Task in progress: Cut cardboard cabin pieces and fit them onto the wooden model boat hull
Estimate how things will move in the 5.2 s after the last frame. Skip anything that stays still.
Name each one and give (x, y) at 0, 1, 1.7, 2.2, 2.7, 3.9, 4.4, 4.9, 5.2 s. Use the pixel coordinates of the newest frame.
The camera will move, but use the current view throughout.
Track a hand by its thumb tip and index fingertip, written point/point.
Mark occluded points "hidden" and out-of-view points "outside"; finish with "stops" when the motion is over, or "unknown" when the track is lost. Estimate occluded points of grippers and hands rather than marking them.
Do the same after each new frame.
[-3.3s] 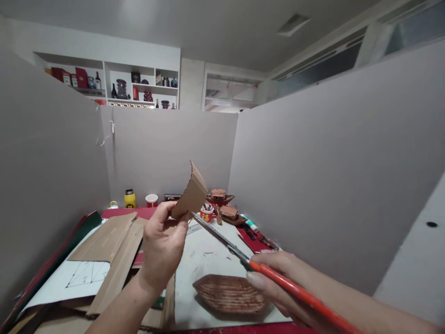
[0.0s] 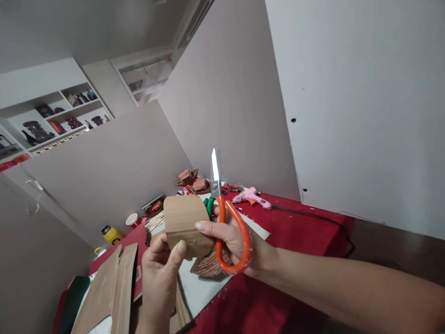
curved brown cardboard piece: (186, 225) (189, 222) (157, 214) (158, 213) (163, 214) (165, 214) (166, 213) (170, 213) (170, 212)
scissors with orange and green handles: (220, 200) (221, 204) (219, 236) (211, 240) (216, 240) (218, 239) stops
left hand: (183, 243)/(183, 242) (179, 235)/(186, 242) (156, 229)/(155, 228) (157, 227)/(157, 224) (163, 235)/(163, 226) (168, 240)/(166, 229) (165, 233)/(164, 228) (168, 230)/(168, 230) (168, 230)/(166, 229)
right hand: (194, 224)/(188, 215) (198, 228)/(187, 238) (218, 247)/(226, 255) (207, 251)/(220, 267) (215, 254)/(225, 260) (217, 252)/(229, 252) (222, 253)/(235, 243) (221, 250)/(233, 245) (219, 249)/(234, 242)

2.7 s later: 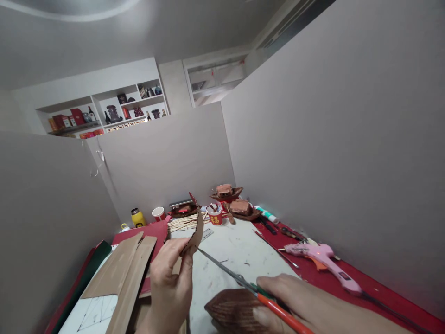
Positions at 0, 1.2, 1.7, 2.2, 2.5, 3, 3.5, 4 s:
scissors with orange and green handles: (257, 293) (258, 291) (260, 289) (260, 289) (260, 289) (263, 283) (262, 280) (258, 280)
left hand: (191, 251)/(196, 242) (194, 257)/(198, 246) (194, 249)/(195, 243) (198, 247)/(197, 246) (198, 246)/(196, 245) (205, 247)/(206, 243) stops
right hand: (254, 314)/(263, 327) (254, 308)/(271, 318) (258, 312)/(283, 311) (258, 308)/(278, 312) (257, 305)/(284, 311) (263, 301)/(292, 298) (261, 300)/(285, 294) (259, 299)/(274, 296)

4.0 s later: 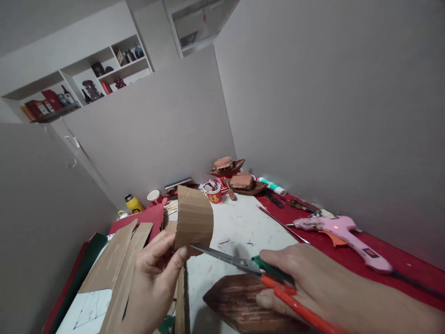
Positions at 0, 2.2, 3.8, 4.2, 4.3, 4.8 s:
curved brown cardboard piece: (194, 219) (174, 223) (173, 235) (181, 234) (180, 234) (167, 238)
left hand: (189, 247)/(196, 239) (196, 238)/(186, 232) (194, 236)/(180, 227) (189, 234)/(176, 222) (187, 234)/(176, 222) (177, 240)/(166, 221)

